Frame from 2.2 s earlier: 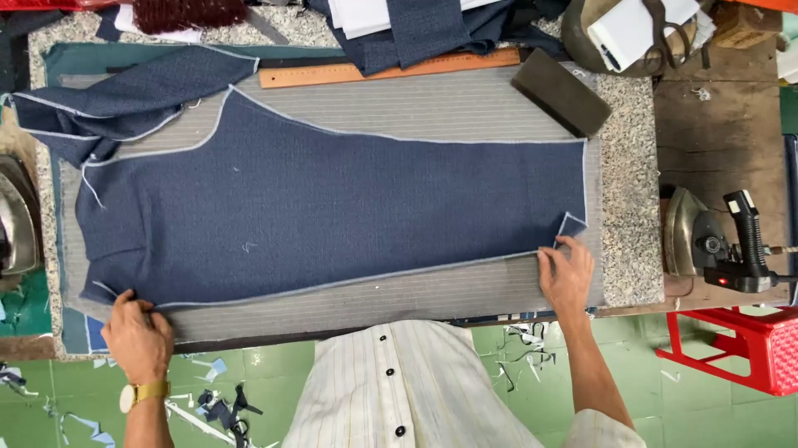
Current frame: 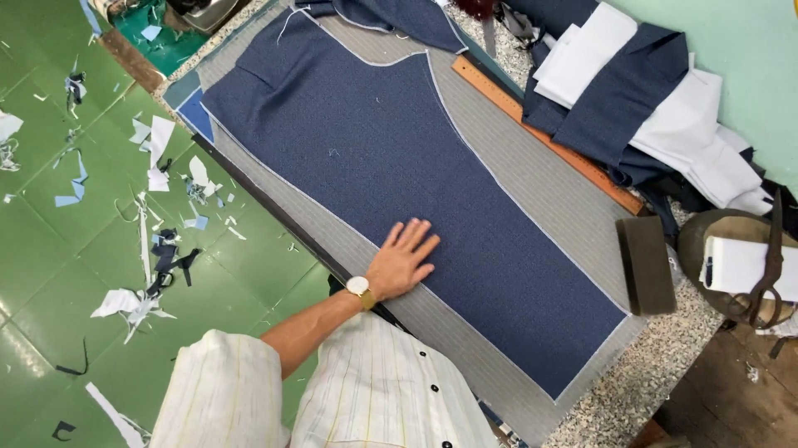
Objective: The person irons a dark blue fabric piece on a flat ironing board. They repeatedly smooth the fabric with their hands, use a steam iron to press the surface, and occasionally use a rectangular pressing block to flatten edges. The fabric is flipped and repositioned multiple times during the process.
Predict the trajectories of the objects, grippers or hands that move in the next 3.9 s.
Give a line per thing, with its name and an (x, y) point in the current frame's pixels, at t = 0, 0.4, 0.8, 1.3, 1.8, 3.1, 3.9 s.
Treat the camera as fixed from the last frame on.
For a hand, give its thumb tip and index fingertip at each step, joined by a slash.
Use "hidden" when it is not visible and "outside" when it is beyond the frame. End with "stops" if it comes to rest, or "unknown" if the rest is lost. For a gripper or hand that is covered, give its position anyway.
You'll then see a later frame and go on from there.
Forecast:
dark blue trouser-leg fabric panel: (399, 193) (389, 174) (383, 158) (370, 149) (385, 150) (387, 163) (399, 166)
steam iron with black handle: hidden (611, 437) (428, 209) (369, 27) (461, 143) (446, 135) (527, 285)
left hand: (433, 263)/(436, 234) (357, 156)/(346, 120) (336, 149)/(325, 116) (334, 144)/(323, 113) (334, 151)/(326, 116) (334, 146)/(327, 115) (327, 148)/(328, 120)

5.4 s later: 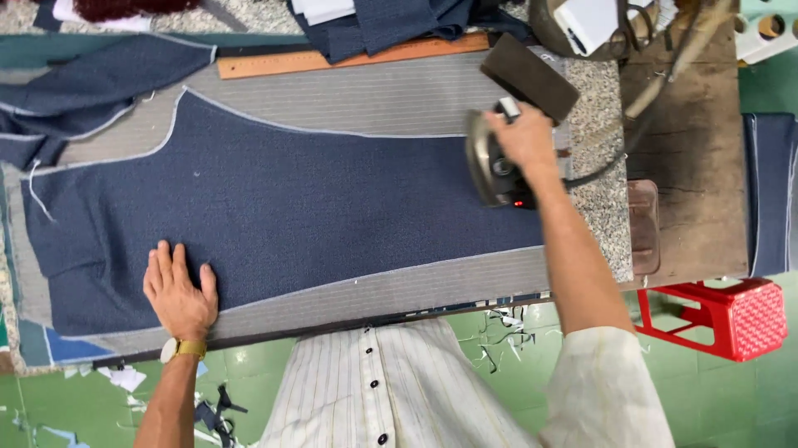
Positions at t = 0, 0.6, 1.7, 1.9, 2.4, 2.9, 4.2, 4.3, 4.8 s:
dark blue trouser-leg fabric panel: (268, 212) (287, 213) (290, 225) (285, 225) (285, 201) (272, 210) (280, 202) stops
steam iron with black handle: (505, 159) (557, 180) (153, 155) (158, 174) (289, 265) (530, 214) (196, 280) (178, 269) (203, 125)
left hand: (206, 266)/(179, 246) (201, 266)/(173, 248) (192, 265)/(165, 248) (171, 271)/(159, 255) (172, 271)/(167, 269) (165, 295)/(152, 287) (113, 337)/(66, 350) (113, 335)/(68, 348) (119, 335)/(70, 344)
right hand: (487, 115)/(499, 121) (548, 132)/(569, 158) (86, 158)/(123, 139) (93, 171)/(125, 163) (240, 283)/(257, 269) (517, 177)/(532, 183) (146, 314)/(174, 290) (127, 302)/(157, 278) (144, 109)/(171, 104)

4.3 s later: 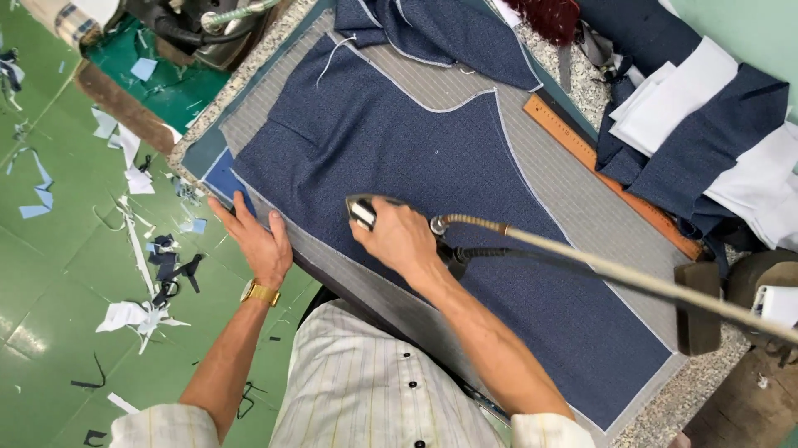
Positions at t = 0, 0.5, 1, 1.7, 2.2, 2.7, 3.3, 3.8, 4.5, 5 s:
steam iron with black handle: (401, 234) (501, 145) (557, 277) (670, 401) (568, 337) (453, 289) (572, 367) (660, 428) (572, 349) (496, 212)
right hand: (351, 226)/(372, 221) (482, 100)/(494, 110) (548, 236)/(552, 256) (700, 369)/(694, 394) (558, 306)/(563, 310) (409, 278)/(422, 274) (564, 328)/(563, 336) (689, 397)/(678, 414) (556, 315)/(560, 320) (462, 176)/(477, 185)

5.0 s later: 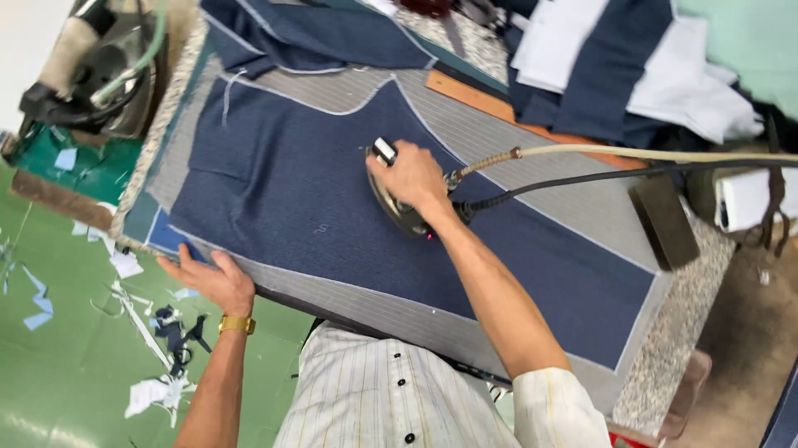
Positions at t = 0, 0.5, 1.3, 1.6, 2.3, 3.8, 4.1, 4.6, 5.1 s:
steam iron with black handle: (409, 190) (392, 134) (586, 273) (654, 312) (556, 272) (653, 355) (657, 338) (505, 278) (390, 155)
right hand: (361, 167)/(385, 170) (357, 88)/(372, 105) (586, 228)/(582, 240) (671, 271)/(669, 288) (547, 235)/(551, 243) (670, 314)/(664, 333) (670, 296)/(668, 322) (476, 253)/(491, 251) (346, 122)/(374, 126)

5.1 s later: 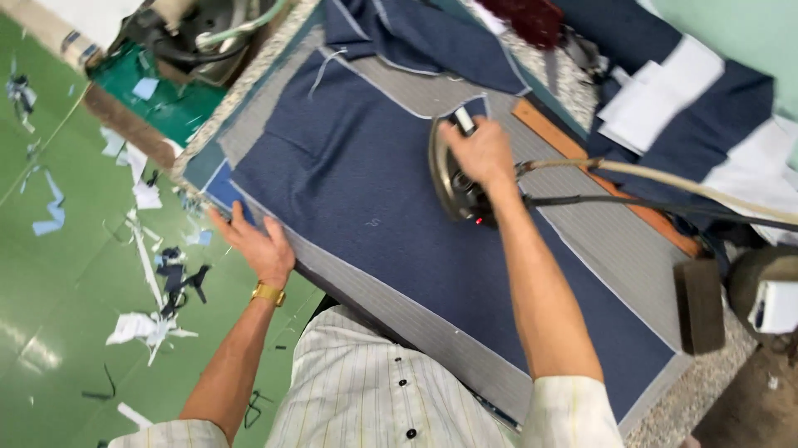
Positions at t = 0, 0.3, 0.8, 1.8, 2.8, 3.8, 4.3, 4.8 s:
steam iron with black handle: (466, 172) (445, 143) (414, 255) (666, 433) (496, 247) (682, 424) outside outside
right hand: (437, 129)/(457, 138) (422, 100)/(445, 116) (360, 242)/(377, 245) (691, 399)/(681, 420) (449, 208)/(460, 220) (702, 384)/(690, 395) outside outside

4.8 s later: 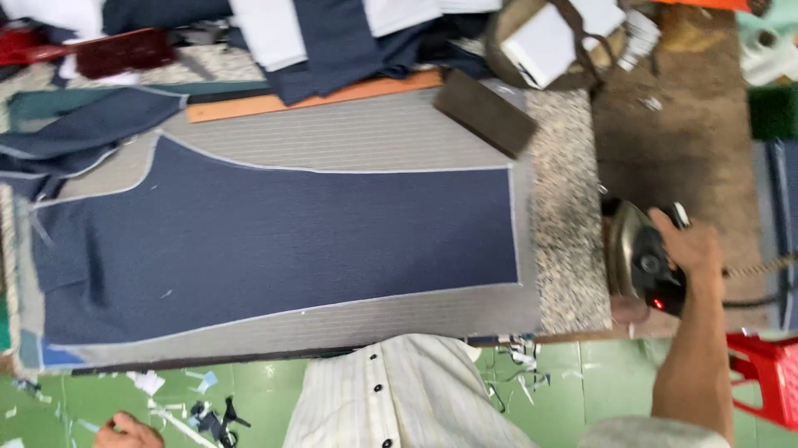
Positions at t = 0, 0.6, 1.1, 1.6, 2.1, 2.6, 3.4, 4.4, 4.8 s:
dark blue trouser-leg fabric panel: (249, 243) (249, 243) (210, 268) (377, 279) (253, 272) (261, 231) (270, 225) (186, 144) (234, 196)
left hand: (113, 414)/(118, 421) (192, 324)/(210, 316) (248, 250)/(238, 249) (326, 388)/(336, 393) (56, 315)/(62, 330) (259, 291)/(246, 263) (275, 275)/(245, 241) unknown
right hand: (653, 213)/(664, 254) (388, 184)/(383, 165) (342, 308)/(330, 302) (398, 233)/(396, 213) (478, 224)/(461, 197) (423, 246)/(418, 224) (452, 179)/(443, 170) (459, 147)/(453, 131) (423, 256)/(420, 248)

